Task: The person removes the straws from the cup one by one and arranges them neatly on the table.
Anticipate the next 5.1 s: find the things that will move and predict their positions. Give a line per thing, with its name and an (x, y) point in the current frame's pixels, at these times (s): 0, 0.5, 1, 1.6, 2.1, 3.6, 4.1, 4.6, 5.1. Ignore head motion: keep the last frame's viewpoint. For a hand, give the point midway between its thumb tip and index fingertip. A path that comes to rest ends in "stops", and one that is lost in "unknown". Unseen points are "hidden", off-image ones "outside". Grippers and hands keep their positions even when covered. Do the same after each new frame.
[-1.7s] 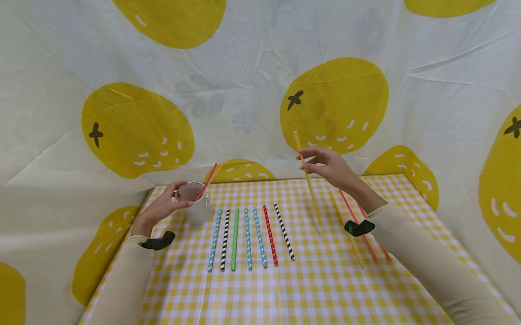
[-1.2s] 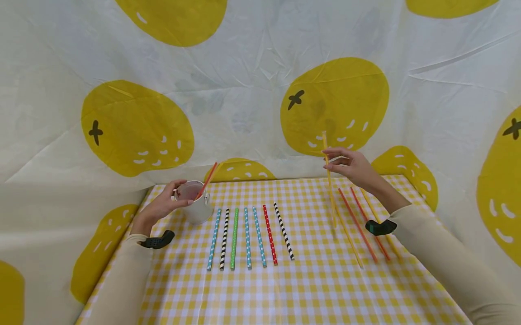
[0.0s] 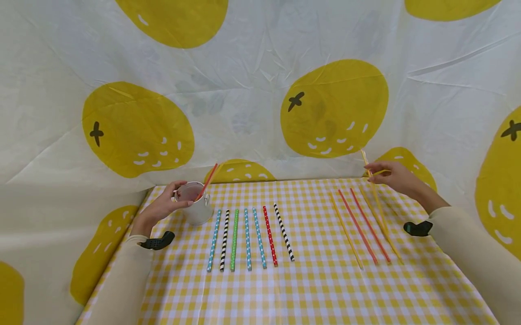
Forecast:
yellow plastic straw: (376, 197) (386, 205) (389, 215) (390, 222) stops
right hand: (374, 174) (381, 186) (384, 197) (383, 205) (383, 201) (317, 171) (289, 168) (266, 170) (241, 175)

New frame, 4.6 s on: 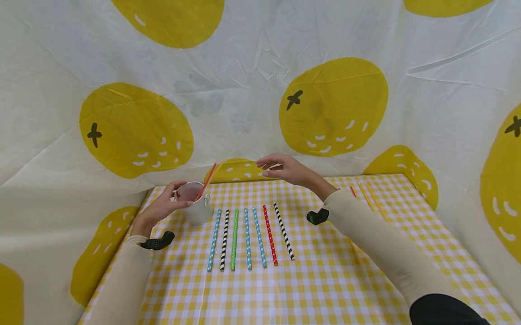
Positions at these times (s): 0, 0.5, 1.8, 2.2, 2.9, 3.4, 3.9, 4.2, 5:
yellow plastic straw: (212, 179) (212, 179) (212, 179) (223, 170) (255, 165) (286, 175) (307, 179) (322, 181) (365, 186)
right hand: (265, 170) (241, 174) (226, 179) (238, 170) (267, 154) (284, 155) (303, 159) (317, 160) (363, 164)

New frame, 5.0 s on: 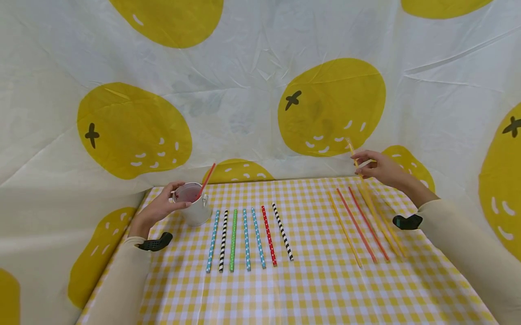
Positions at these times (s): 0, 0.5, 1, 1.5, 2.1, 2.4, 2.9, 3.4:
yellow plastic straw: (364, 186) (385, 197) (394, 208) (399, 220) (399, 220) (399, 220) hidden hidden
right hand: (361, 165) (380, 176) (387, 191) (389, 202) (377, 191) (359, 184) (324, 174) (291, 174)

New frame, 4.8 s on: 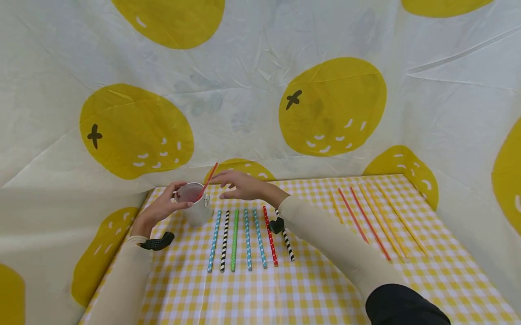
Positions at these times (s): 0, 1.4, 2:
red plastic straw: (208, 181) (222, 170) (249, 167)
right hand: (218, 191) (234, 172) (262, 161)

